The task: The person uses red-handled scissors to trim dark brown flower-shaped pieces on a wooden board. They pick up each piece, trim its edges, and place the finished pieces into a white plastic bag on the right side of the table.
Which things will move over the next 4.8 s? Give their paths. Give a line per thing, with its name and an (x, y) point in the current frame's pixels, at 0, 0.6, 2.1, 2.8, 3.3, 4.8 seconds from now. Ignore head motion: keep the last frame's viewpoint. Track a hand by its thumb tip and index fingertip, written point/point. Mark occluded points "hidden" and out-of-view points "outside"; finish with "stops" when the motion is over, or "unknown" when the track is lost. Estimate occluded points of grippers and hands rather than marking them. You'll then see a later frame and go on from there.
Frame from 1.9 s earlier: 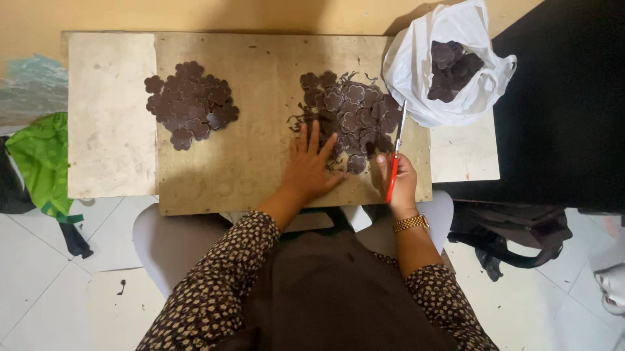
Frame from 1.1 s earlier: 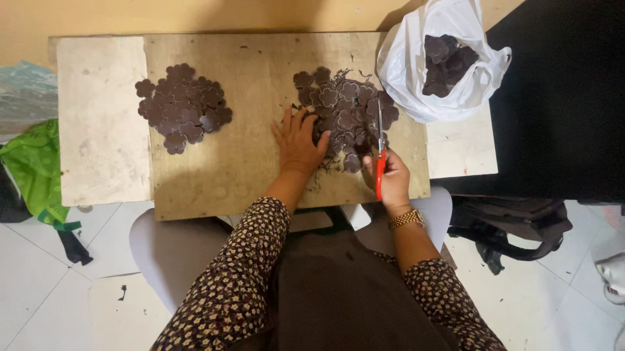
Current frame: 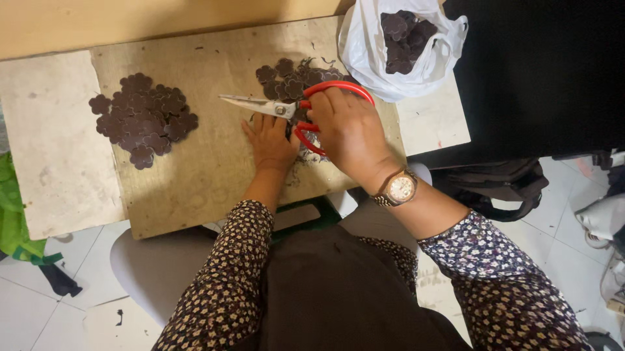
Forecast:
red-handled scissors: (296, 111) (309, 114) (341, 139) (339, 135) (347, 125) (428, 85)
dark brown flower-shaped piece: hidden hidden hidden hidden (297, 92) (345, 91)
left hand: (300, 122)/(288, 99) (300, 120)/(288, 98) (297, 123)/(292, 104) (296, 119)/(294, 105) (289, 92)/(287, 78) (318, 97)/(316, 85)
right hand: (315, 116)/(314, 102) (320, 125)/(327, 111) (339, 147)/(349, 137) (338, 141)/(347, 132) (332, 125)/(341, 119) (364, 93)/(392, 91)

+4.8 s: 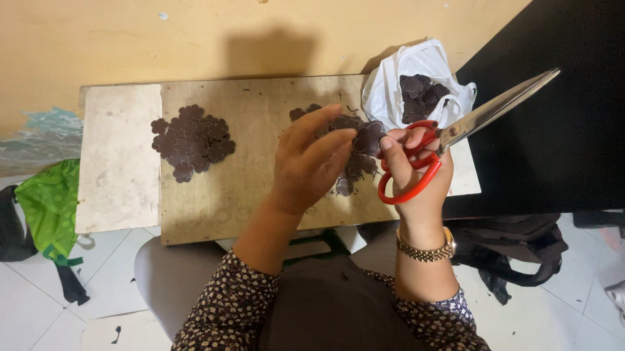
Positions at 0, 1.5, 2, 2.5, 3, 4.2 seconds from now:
red-handled scissors: (441, 141) (419, 135) (372, 149) stops
dark brown flower-shaped piece: (370, 139) (362, 137) (362, 87) (366, 102) (365, 99) (359, 101)
left hand: (347, 142)/(348, 132) (353, 138)/(358, 133) (350, 96)/(349, 89) (359, 112)/(350, 114) (360, 110)/(350, 113) (355, 109)/(345, 115)
right hand: (386, 143)/(410, 144) (374, 147)/(388, 148) (348, 165)/(346, 160) (363, 160)/(344, 150) (367, 158)/(341, 156) (368, 158)/(357, 175)

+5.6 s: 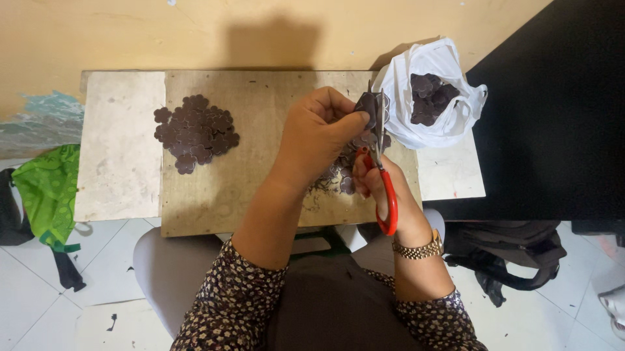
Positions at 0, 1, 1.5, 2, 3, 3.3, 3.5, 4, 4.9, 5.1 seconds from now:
dark brown flower-shaped piece: (370, 110) (369, 112) (368, 118) (367, 120) (366, 122) (369, 123) (372, 128) stops
left hand: (362, 115)/(355, 115) (364, 120)/(354, 116) (364, 125)/(361, 120) (364, 127)/(366, 127) (363, 127)/(364, 128) (367, 131)/(366, 133) (372, 133)/(372, 134) (373, 131)/(372, 138) (369, 129)/(371, 132) (368, 130)/(368, 135)
right hand: (367, 168)/(361, 176) (372, 168)/(361, 181) (374, 175)/(350, 176) (380, 179)/(350, 162) (375, 175)/(351, 172) (380, 178)/(351, 160) (385, 173)/(353, 170) (389, 178)/(349, 159) (378, 180)/(350, 163) (381, 176)/(349, 163)

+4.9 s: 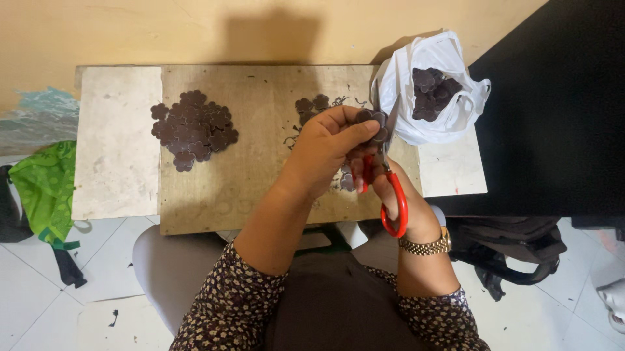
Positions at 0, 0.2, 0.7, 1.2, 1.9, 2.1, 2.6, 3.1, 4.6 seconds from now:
dark brown flower-shaped piece: (372, 125) (373, 126) (375, 124) (370, 121) (361, 123) (361, 123) (359, 117) (357, 110) (353, 104)
left hand: (370, 124)/(373, 127) (370, 125)/(370, 130) (373, 121)/(371, 121) (371, 120)/(370, 118) (366, 120)/(366, 121) (366, 120)/(366, 122) (365, 115)/(363, 118) (365, 111)/(365, 113) (362, 108)/(364, 112)
right hand: (380, 177)/(351, 159) (383, 173)/(350, 159) (384, 163)/(361, 170) (379, 158)/(364, 169) (374, 164)/(365, 174) (374, 165)/(360, 168) (373, 159)/(366, 174) (371, 157)/(362, 170) (367, 155)/(364, 173)

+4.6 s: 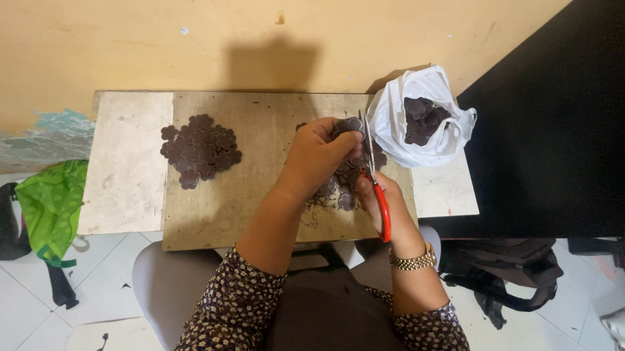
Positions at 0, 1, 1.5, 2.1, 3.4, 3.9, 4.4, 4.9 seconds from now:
left hand: (356, 135)/(358, 138) (354, 142)/(356, 144) (351, 138)/(349, 146) (353, 141)/(355, 143) (353, 139)/(352, 142) (352, 141)/(354, 144) (354, 143)/(354, 146) (356, 148)/(356, 149)
right hand: (362, 178)/(359, 195) (362, 181)/(359, 197) (358, 181)/(359, 196) (359, 181)/(356, 195) (362, 182)/(358, 196) (354, 182)/(354, 195) (358, 183)/(353, 193) (364, 188)/(346, 192)

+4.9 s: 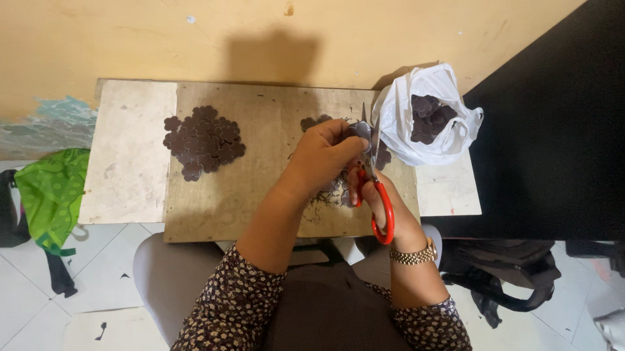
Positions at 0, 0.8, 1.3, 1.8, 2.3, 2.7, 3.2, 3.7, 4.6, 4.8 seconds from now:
right hand: (370, 184)/(351, 187) (371, 184)/(348, 179) (371, 187)/(354, 188) (369, 182)/(356, 190) (376, 186)/(349, 175) (372, 182)/(354, 185) (372, 183)/(356, 192) (371, 171)/(356, 185) (367, 174)/(359, 192) (364, 174)/(357, 192)

